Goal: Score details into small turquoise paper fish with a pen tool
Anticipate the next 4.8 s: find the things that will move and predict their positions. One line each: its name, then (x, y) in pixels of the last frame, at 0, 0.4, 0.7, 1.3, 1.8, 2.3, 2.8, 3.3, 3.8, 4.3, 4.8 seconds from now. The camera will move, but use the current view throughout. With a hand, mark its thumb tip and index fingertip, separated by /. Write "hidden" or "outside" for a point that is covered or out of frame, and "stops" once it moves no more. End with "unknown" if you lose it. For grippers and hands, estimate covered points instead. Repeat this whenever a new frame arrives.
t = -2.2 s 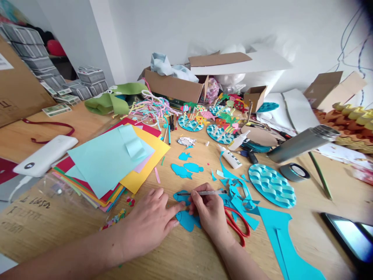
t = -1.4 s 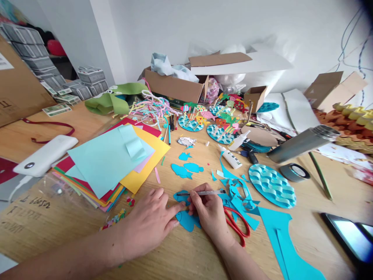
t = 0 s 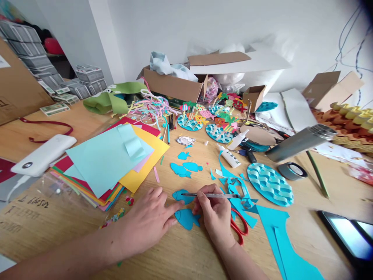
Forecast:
slim gray pen: (212, 195) (219, 200) (227, 202) (217, 206) (209, 209) (206, 206) stops
left hand: (176, 219)/(185, 203) (175, 212)/(184, 203) (169, 205)/(174, 209) (176, 252)/(179, 246) (175, 243)/(176, 237) (174, 244)/(179, 236) (173, 245)/(174, 237) (177, 245)/(179, 233) (178, 246)/(178, 233) stops
right hand: (196, 188)/(200, 199) (206, 191)/(208, 201) (213, 192)/(213, 196) (195, 198)/(198, 200) (190, 203)/(193, 209) (189, 201)/(192, 209) (187, 201)/(192, 211) stops

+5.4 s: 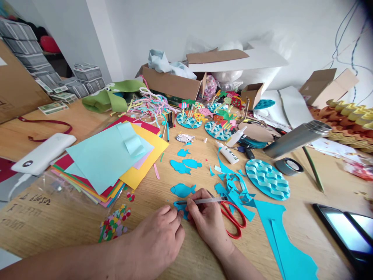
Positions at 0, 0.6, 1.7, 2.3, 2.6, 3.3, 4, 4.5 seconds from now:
slim gray pen: (203, 201) (203, 201) (203, 201) (203, 200) (203, 200) (218, 205) (224, 210) (210, 210)
turquoise paper fish: (182, 208) (182, 208) (182, 208) (183, 208) (182, 208) (185, 208) (182, 200) (185, 199)
left hand: (178, 237)/(178, 228) (176, 237)/(177, 229) (176, 238)/(178, 229) (178, 238)/(178, 230) (177, 238)/(178, 229) (175, 238)/(179, 229) (173, 225)/(176, 221) (184, 222)/(188, 203)
right hand: (185, 197)/(190, 205) (186, 198)/(191, 206) (186, 197)/(191, 204) (186, 195)/(191, 204) (185, 196)/(190, 204) (200, 195)/(203, 206) (209, 197)/(209, 204) (200, 192)/(193, 190)

